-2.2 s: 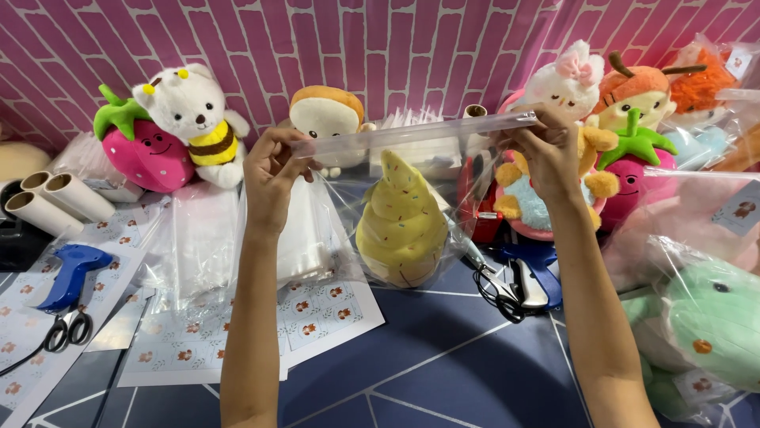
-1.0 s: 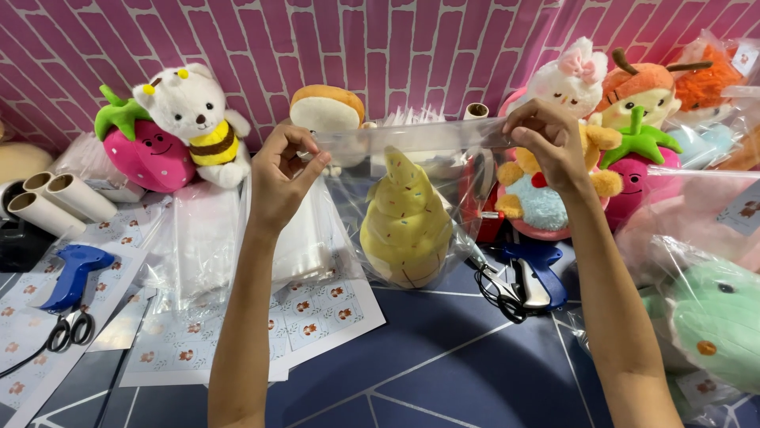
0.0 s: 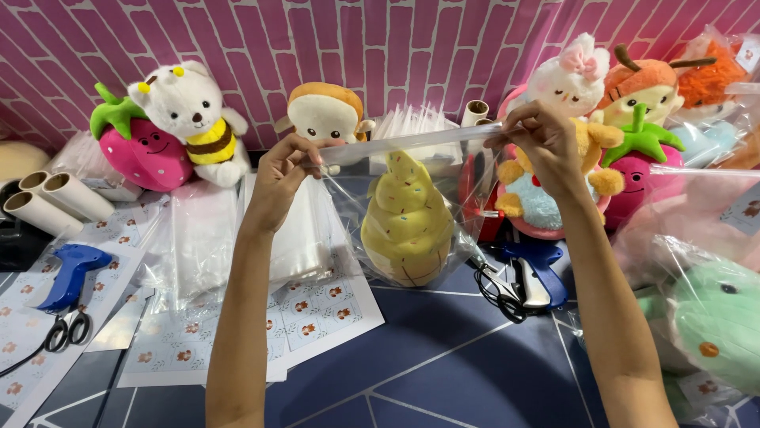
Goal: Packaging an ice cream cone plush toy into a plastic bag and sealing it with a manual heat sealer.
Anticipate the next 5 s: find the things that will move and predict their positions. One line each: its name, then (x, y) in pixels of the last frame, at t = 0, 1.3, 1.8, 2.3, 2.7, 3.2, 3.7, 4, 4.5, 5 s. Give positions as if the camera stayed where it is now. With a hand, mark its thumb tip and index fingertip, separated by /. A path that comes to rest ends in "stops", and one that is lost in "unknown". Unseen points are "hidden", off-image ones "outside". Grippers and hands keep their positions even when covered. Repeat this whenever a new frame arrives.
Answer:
yellow ice cream cone plush in a clear plastic bag: (406, 219) (404, 217) (406, 215) (408, 212) (408, 214) (405, 219) (397, 238) (395, 237) stops
left hand: (318, 161)/(320, 164) (319, 151)/(311, 135) (319, 149)/(323, 142) (318, 149)/(322, 144) (319, 146)/(317, 146) (305, 174)/(303, 164) (309, 169)/(298, 149) (303, 168)/(284, 141) (302, 170)/(301, 161) (295, 166)/(292, 158)
right hand: (505, 127)/(502, 127) (514, 136)/(501, 135) (500, 134)/(492, 126) (506, 128)/(497, 127) (496, 124)/(494, 119) (515, 146)/(514, 137) (485, 156)/(484, 140) (483, 150)/(504, 131) (487, 153)/(477, 148) (479, 155)/(466, 151)

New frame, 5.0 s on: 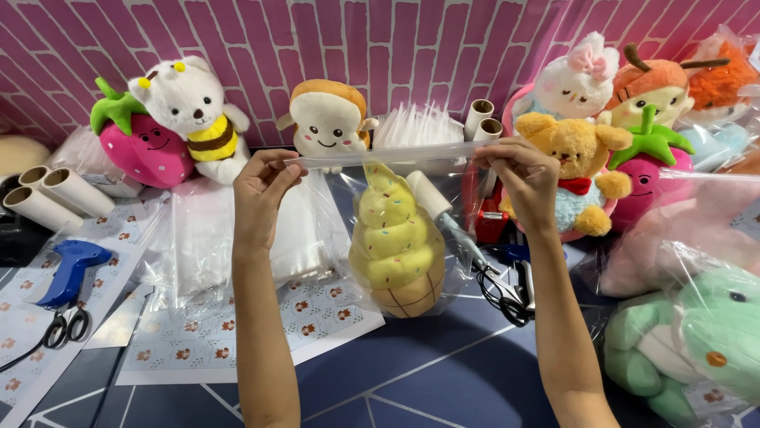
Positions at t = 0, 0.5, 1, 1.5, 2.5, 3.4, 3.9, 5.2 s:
left hand: (298, 166)/(295, 157) (392, 152)/(391, 128) (422, 161)/(427, 161) (421, 154)/(422, 157) (402, 145)/(403, 152) (414, 144)/(413, 152) (415, 149)/(416, 155) (417, 150)/(420, 156)
right hand: (487, 157)/(474, 153) (486, 160)/(474, 161) (488, 156)/(475, 158) (489, 158)/(475, 148) (496, 208)/(494, 213) (496, 224)/(495, 227) (460, 168)/(456, 162) (453, 162)/(442, 167)

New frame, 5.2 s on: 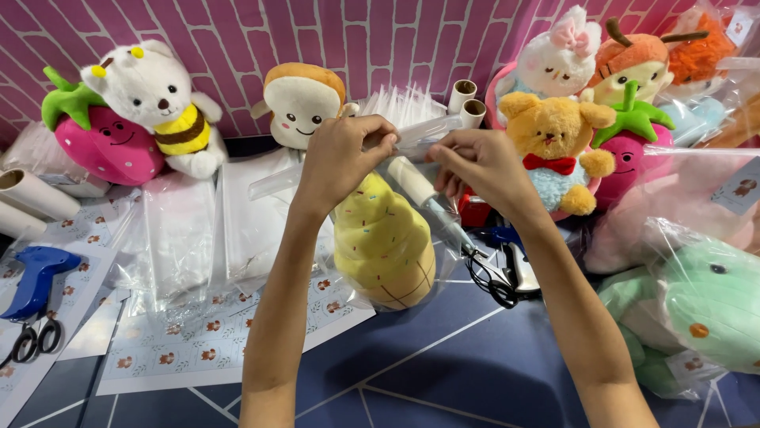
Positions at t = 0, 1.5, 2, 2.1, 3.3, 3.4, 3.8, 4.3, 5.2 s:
yellow ice cream cone plush in a clear plastic bag: (382, 235) (386, 236) (388, 230) (389, 231) (378, 202) stops
left hand: (398, 139)/(401, 145) (404, 139)/(409, 147) (320, 144)/(320, 135) (305, 170)/(311, 154) (306, 157)/(300, 160) (307, 157)/(299, 161) (306, 157)/(298, 162) (312, 156)/(304, 159) (310, 157)/(304, 159)
right hand: (436, 150)/(425, 155) (414, 147)/(418, 139) (422, 139)/(425, 138) (424, 139)/(425, 138) (485, 119)/(479, 126) (482, 164)/(478, 164) (473, 188)/(476, 196) (479, 186)/(475, 190) (477, 207)/(476, 210)

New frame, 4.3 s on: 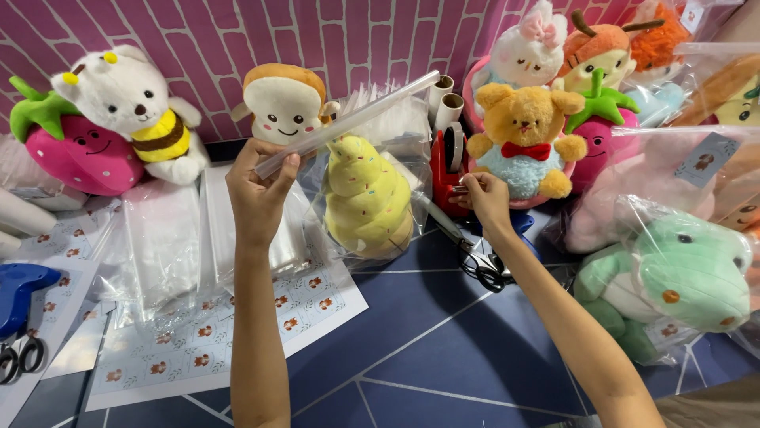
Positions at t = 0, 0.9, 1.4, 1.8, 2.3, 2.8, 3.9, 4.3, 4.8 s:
yellow ice cream cone plush in a clear plastic bag: (368, 195) (369, 195) (367, 196) (362, 200) (359, 209) stops
left hand: (294, 154)/(286, 158) (293, 156)/(287, 159) (295, 156)/(289, 160) (306, 155)/(303, 161) stops
right hand: (460, 177)/(456, 181) (460, 198)/(459, 201) (472, 208)/(469, 212) (360, 186)/(362, 179) (328, 166)/(340, 161) (323, 167)/(315, 155) (345, 155)/(326, 149) (329, 157)/(310, 150) (342, 160)/(326, 155)

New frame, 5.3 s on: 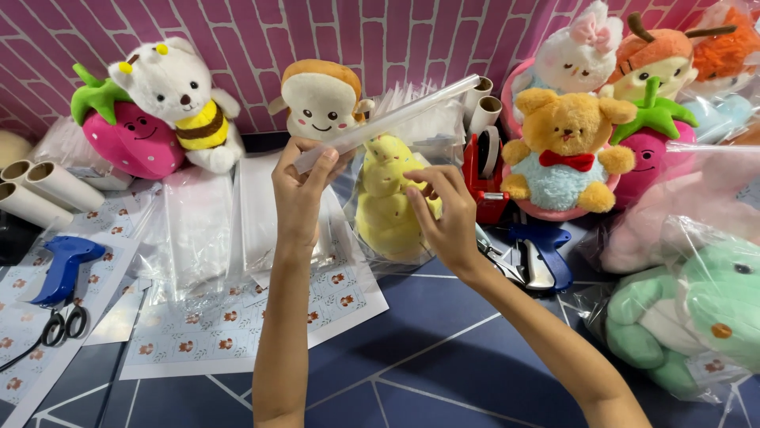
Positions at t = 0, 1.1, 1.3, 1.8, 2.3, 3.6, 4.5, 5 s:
yellow ice cream cone plush in a clear plastic bag: (394, 200) (442, 205) (443, 199) (444, 203) (445, 201) (438, 199) (418, 195) (432, 185)
left hand: (335, 147)/(330, 154) (438, 199)/(401, 180) (391, 174)/(379, 162) (425, 227)/(410, 188) (414, 270)/(401, 205) (412, 242)/(390, 186) (400, 234)/(382, 189) (406, 215)/(387, 175)
right hand: (410, 184)/(406, 171) (430, 257)/(462, 195) (465, 233)/(474, 178) (494, 225)/(488, 175) (490, 217)/(480, 188) (485, 222)/(466, 179) (457, 212)/(454, 172) (466, 207)/(462, 164)

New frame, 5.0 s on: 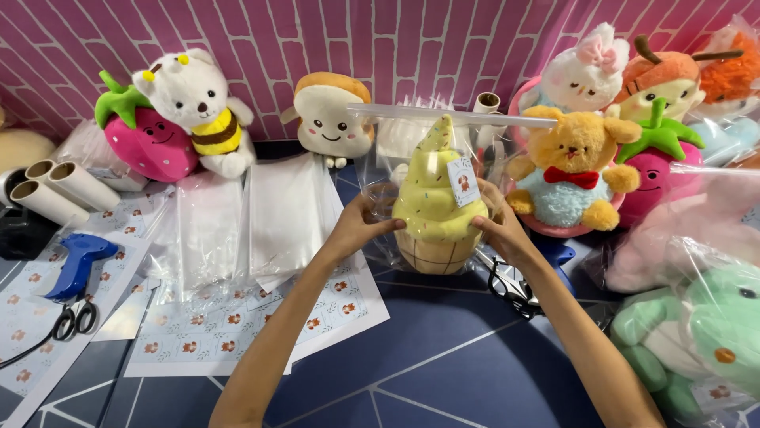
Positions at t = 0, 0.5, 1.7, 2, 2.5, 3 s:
yellow ice cream cone plush in a clear plastic bag: (438, 199) (416, 147) (376, 165) (379, 164) (401, 145) (405, 135)
lint roller with a light blue handle: (409, 202) (409, 202) (443, 208) (460, 215) stops
left hand: (411, 227)/(394, 187) (383, 171)/(370, 151) (368, 198)/(335, 160) (372, 197)/(339, 161) (389, 175)/(359, 138) (390, 170)/(363, 130)
right hand: (470, 221)/(468, 179) (441, 167)/(448, 129) (456, 228)/(447, 207) (460, 233)/(458, 211) (431, 173)/(462, 135) (422, 164)/(436, 124)

